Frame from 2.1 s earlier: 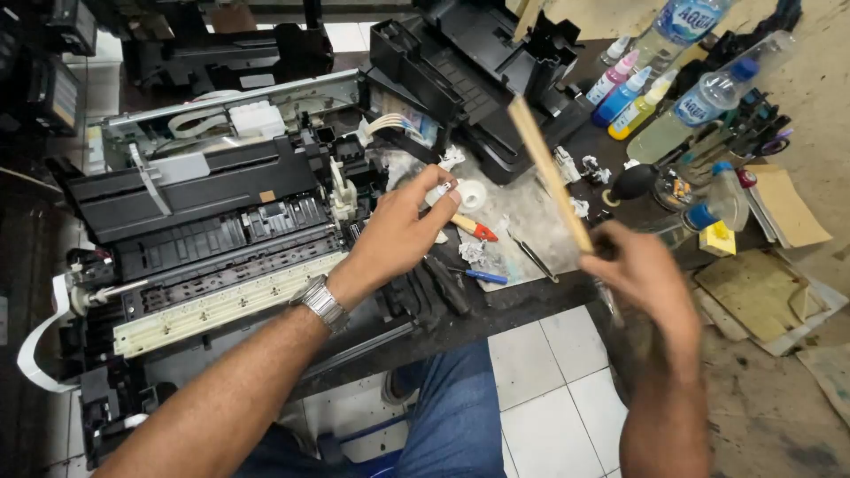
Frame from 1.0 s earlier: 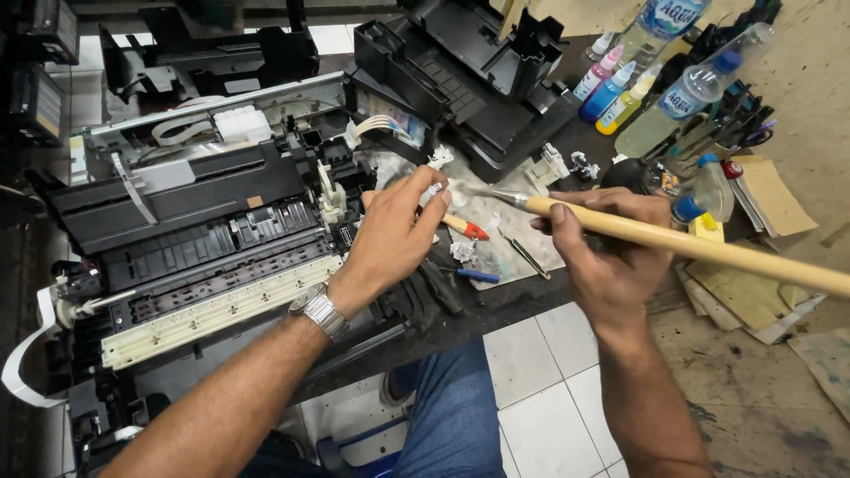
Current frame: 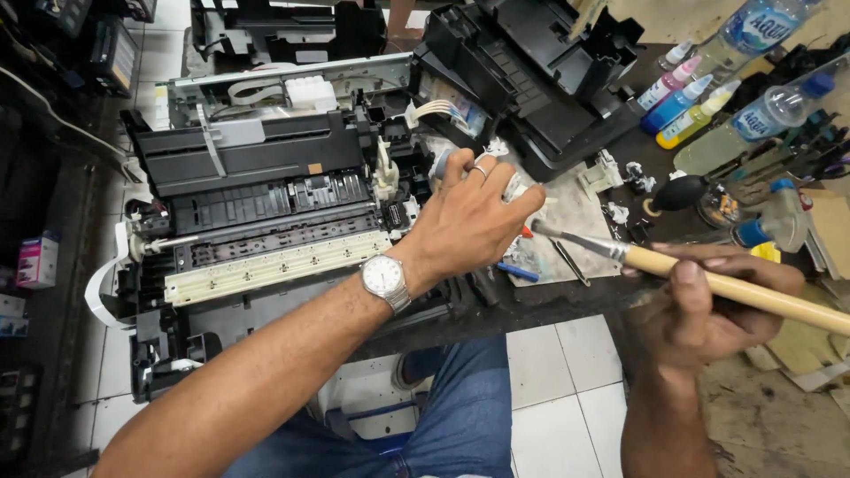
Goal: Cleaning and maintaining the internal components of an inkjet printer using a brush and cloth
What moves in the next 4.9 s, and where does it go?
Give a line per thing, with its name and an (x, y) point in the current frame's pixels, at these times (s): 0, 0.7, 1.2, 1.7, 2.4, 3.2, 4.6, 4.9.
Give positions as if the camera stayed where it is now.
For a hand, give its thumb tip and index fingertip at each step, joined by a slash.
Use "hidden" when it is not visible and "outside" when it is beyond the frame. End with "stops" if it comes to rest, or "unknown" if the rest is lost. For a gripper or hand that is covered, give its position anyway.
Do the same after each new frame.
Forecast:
long wooden-handled paintbrush: (717, 284) (724, 288) (704, 321) (652, 360) (662, 350) (635, 343) (676, 341) (665, 337)
white plastic pickup shaft with grey rubber roller: (483, 177) (486, 179) (489, 182) (467, 168) (466, 170) (490, 190) (476, 179) (477, 180)
left hand: (520, 209)/(529, 199) (527, 207)/(533, 199) (507, 196)/(526, 204) (517, 190)/(512, 182) (512, 197)/(506, 189) (509, 210)/(528, 211) (504, 210)/(516, 203) (490, 208)/(524, 198)
right hand: (694, 262)/(719, 275) (656, 246)/(693, 254) (652, 276)/(675, 273) (601, 291)/(610, 299) (614, 271)/(620, 280) (595, 290)/(604, 285) (628, 290)/(636, 287) (629, 289)/(638, 290)

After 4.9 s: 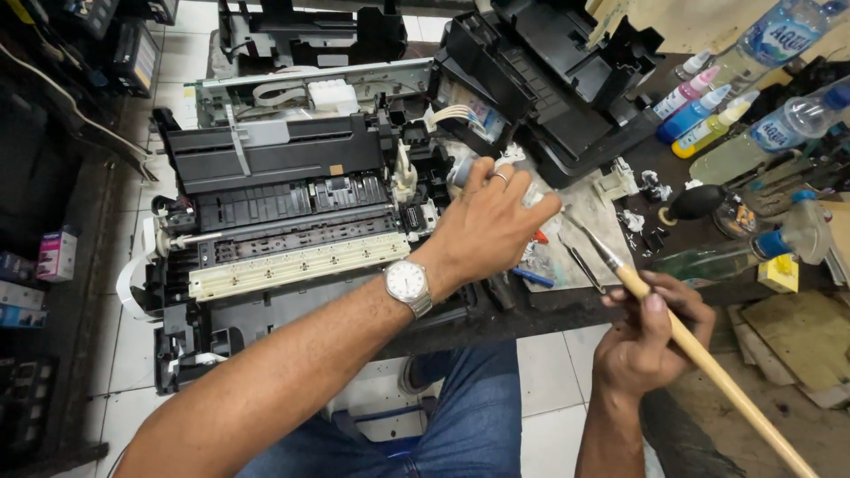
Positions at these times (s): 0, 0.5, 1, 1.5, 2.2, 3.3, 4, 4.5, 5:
long wooden-handled paintbrush: (691, 345) (696, 347) (698, 347) (650, 335) (681, 293) hidden hidden hidden hidden
white plastic pickup shaft with grey rubber roller: (502, 185) (503, 185) (503, 185) (508, 188) (512, 188) (517, 195) (516, 196) (524, 196) (525, 199)
left hand: (514, 213)/(549, 203) (525, 216)/(547, 208) (526, 216)/(543, 212) (549, 237)/(560, 210) (561, 225)/(567, 205) (552, 230)/(560, 223) (550, 229)/(562, 217) (570, 244)/(565, 226) (574, 253)/(565, 228)
right hand: (655, 297)/(663, 298) (650, 295)/(658, 293) (654, 305)/(663, 299) (600, 250)/(612, 235) (586, 232)/(585, 226) (571, 249)/(585, 246) (592, 229)/(573, 214) (580, 238)/(578, 233) (580, 236)/(575, 237)

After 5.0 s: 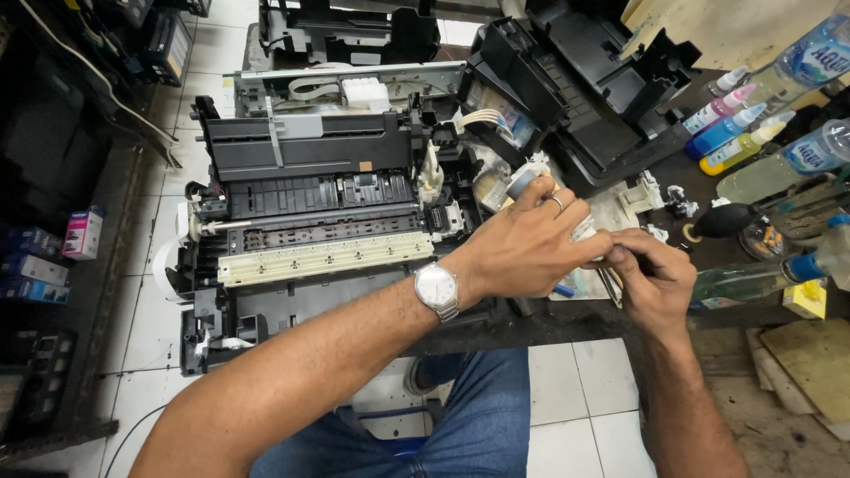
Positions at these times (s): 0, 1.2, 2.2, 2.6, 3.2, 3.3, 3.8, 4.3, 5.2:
right hand: (608, 247)/(602, 247) (589, 261)/(600, 244) (591, 265)/(591, 262) (598, 259)/(592, 260) (595, 260)/(593, 264) (596, 259)/(593, 263) (597, 263)/(601, 258) (611, 261)/(614, 248) (600, 256)/(608, 247)

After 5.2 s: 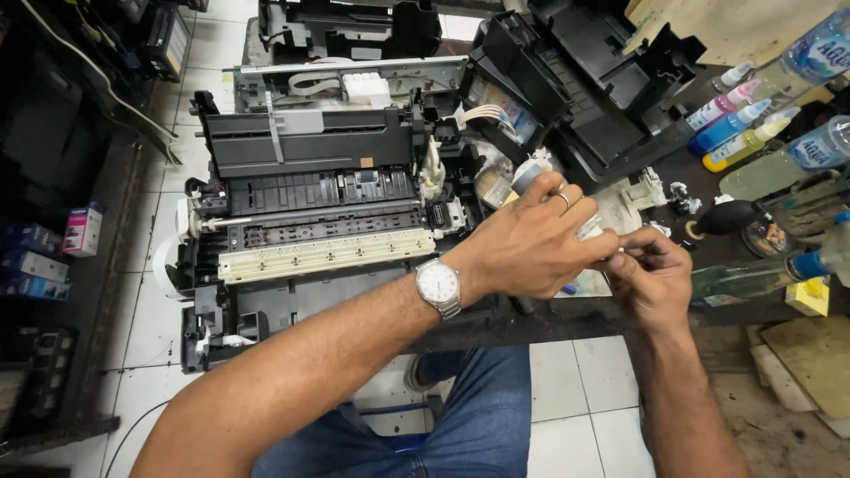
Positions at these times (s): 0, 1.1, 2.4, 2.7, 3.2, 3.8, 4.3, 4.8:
white plastic pickup shaft with grey rubber roller: (562, 206) (552, 188) (557, 189) (559, 194) (563, 195) (569, 208) stops
round white plastic gear: hidden (594, 229) (625, 223) (621, 274) (607, 290) (605, 227) (605, 220) (620, 229)
left hand: (603, 257)/(607, 235) (587, 231)/(595, 204) (569, 207)/(594, 175) (573, 215)/(591, 183) (578, 218)/(598, 184) (579, 230)/(602, 204) (585, 226)/(606, 201) (587, 223)/(610, 196)
right hand: (603, 253)/(610, 243) (604, 237)/(603, 242) (633, 237)/(629, 224) (643, 291)/(618, 252) (611, 321)/(622, 257) (585, 242)/(629, 213) (590, 240)/(625, 201) (625, 225)/(602, 214)

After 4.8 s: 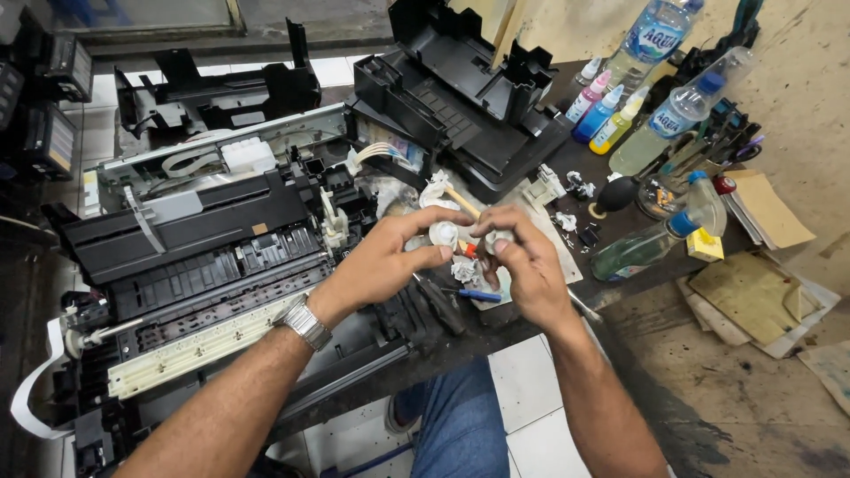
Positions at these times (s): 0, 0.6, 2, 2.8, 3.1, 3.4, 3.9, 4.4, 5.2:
round white plastic gear: (497, 242) (505, 247) (514, 240) (480, 238) (468, 236) (455, 238) (453, 231) stops
left hand: (456, 247)/(475, 215) (453, 253)/(478, 216) (462, 254)/(471, 227) (461, 252)/(466, 226) (459, 254)/(462, 227) (450, 258)/(457, 231) (449, 252)/(456, 216) (445, 249)/(453, 210) (441, 233)/(466, 196)
right hand: (497, 238)/(480, 230) (459, 249)/(452, 223) (458, 256)/(457, 225) (478, 256)/(473, 215) (464, 252)/(465, 211) (454, 255)/(458, 224) (453, 251)/(461, 212) (455, 246)/(451, 222) (460, 263)/(455, 232)

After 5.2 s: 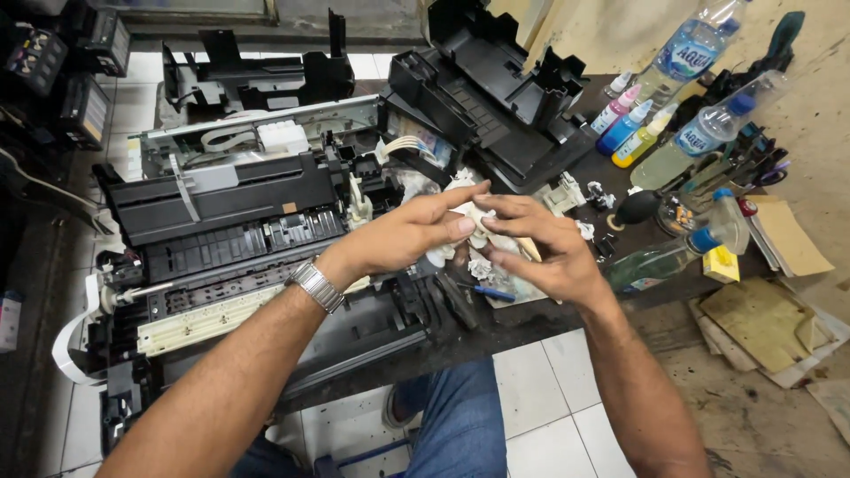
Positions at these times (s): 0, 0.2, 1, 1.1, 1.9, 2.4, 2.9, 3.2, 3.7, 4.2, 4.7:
white plastic pickup shaft with grey rubber roller: (456, 231) (454, 232) (458, 208) (456, 207) (462, 210) (459, 214) (454, 209) (462, 214) (445, 204) (434, 204) (393, 257)
round white plastic gear: (478, 224) (477, 224) (481, 200) (477, 200) (482, 209) (478, 217) (472, 210) (472, 205) (458, 193) (460, 174) (414, 237)
left hand: (470, 224)/(495, 192) (468, 221)/(490, 190) (464, 231)/(460, 209) (456, 229)/(452, 217) (464, 220)/(457, 212) (453, 224)/(453, 221) (458, 223)/(448, 223) (453, 214)/(455, 231) (440, 207)/(443, 238) (387, 176)/(386, 189) (330, 274)/(339, 251)
right hand: (486, 254)/(484, 224) (475, 245)/(482, 215) (469, 216)/(488, 190) (462, 222)/(479, 197) (483, 228)/(505, 185) (474, 243)/(491, 195) (476, 227)/(484, 201) (462, 235)/(481, 183) (451, 212)/(474, 191) (455, 193)/(475, 175) (409, 253)/(429, 234)

